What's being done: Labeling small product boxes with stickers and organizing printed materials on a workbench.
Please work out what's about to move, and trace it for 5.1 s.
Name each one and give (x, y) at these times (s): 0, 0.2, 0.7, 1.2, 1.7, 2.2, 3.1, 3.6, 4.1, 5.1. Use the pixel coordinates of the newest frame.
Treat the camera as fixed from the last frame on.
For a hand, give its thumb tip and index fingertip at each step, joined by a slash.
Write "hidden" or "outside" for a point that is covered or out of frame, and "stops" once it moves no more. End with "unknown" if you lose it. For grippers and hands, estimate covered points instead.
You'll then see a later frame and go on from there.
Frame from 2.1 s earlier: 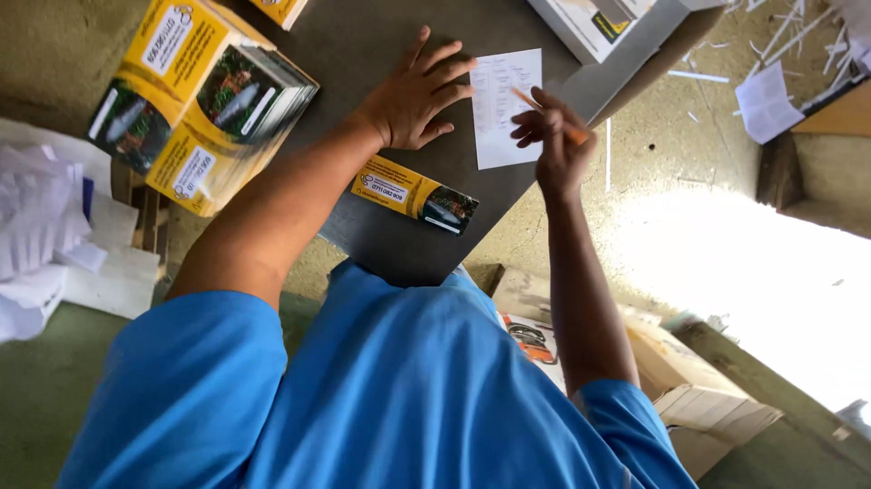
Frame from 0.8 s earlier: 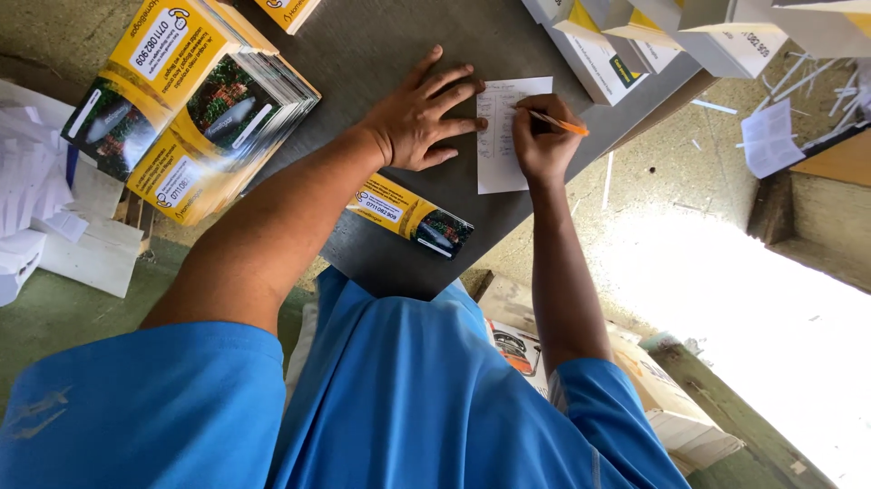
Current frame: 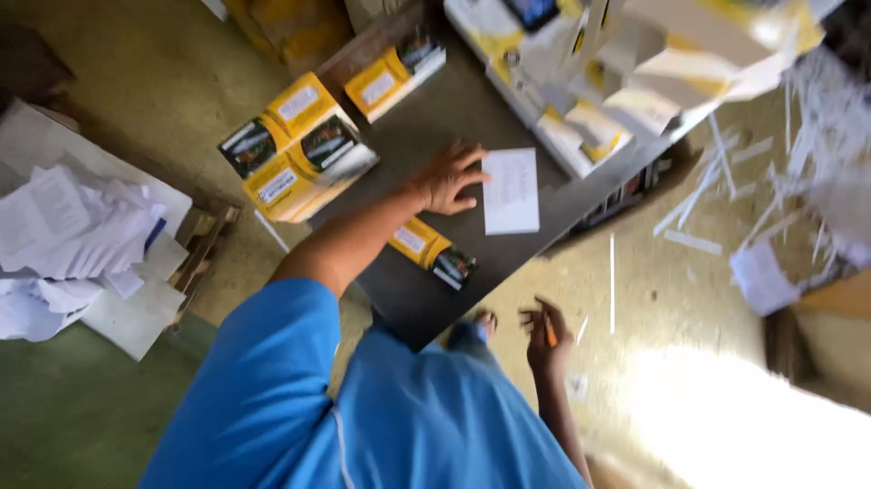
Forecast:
white handwritten paper sheet: (510, 190) (511, 188) (537, 240) (546, 241) (545, 227) outside outside stops
orange pen: (548, 329) (575, 340) (582, 283) (610, 285) (659, 264) outside (687, 130) (524, 175) stops
thin bundle of yellow printed labels: (430, 250) (430, 250) (430, 250) (430, 250) (430, 250) (430, 250) (430, 250) (430, 250) (431, 257) (444, 310)
left hand: (474, 202)/(490, 179) (479, 207)/(488, 188) (506, 271)/(519, 245) (518, 243)/(499, 188) (507, 230)/(501, 225) (554, 254)/(552, 248) (487, 279)/(484, 271) (123, 74)/outside (390, 255)/(414, 229) (399, 325)/(385, 307)
right hand: (541, 311)/(533, 299) (559, 346)/(555, 341) (561, 276)/(563, 273) (576, 271)/(577, 272) (624, 240)/(625, 241) outside (684, 158)/(671, 167) (523, 197)/(537, 203) (458, 270)/(472, 262) (472, 311)/(480, 306)

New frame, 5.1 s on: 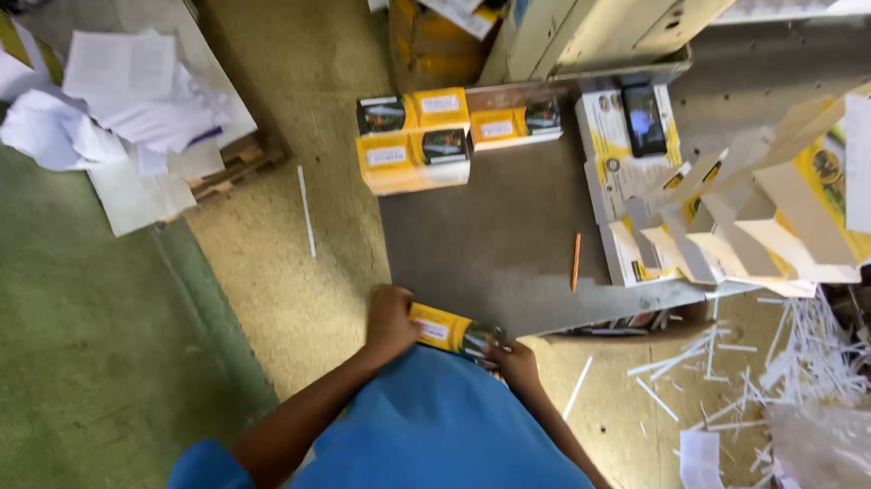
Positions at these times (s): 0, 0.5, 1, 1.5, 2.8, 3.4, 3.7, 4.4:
thin bundle of yellow printed labels: (455, 334) (436, 284) (440, 280) (448, 277) (531, 144) (532, 152) (515, 149) (515, 149)
left hand: (416, 325)/(413, 302) (399, 294)/(393, 281) (411, 284)/(409, 268) (421, 281)/(413, 270) (499, 166)/(497, 145) (505, 167)/(496, 154) (491, 210)/(494, 205) (451, 196)/(450, 183)
right hand: (484, 347)/(491, 347) (472, 291)/(476, 276) (474, 288)/(471, 260) (482, 282)/(487, 272) (553, 148)/(573, 132) (556, 173)/(553, 144) (502, 134)/(495, 133) (439, 158)/(442, 153)

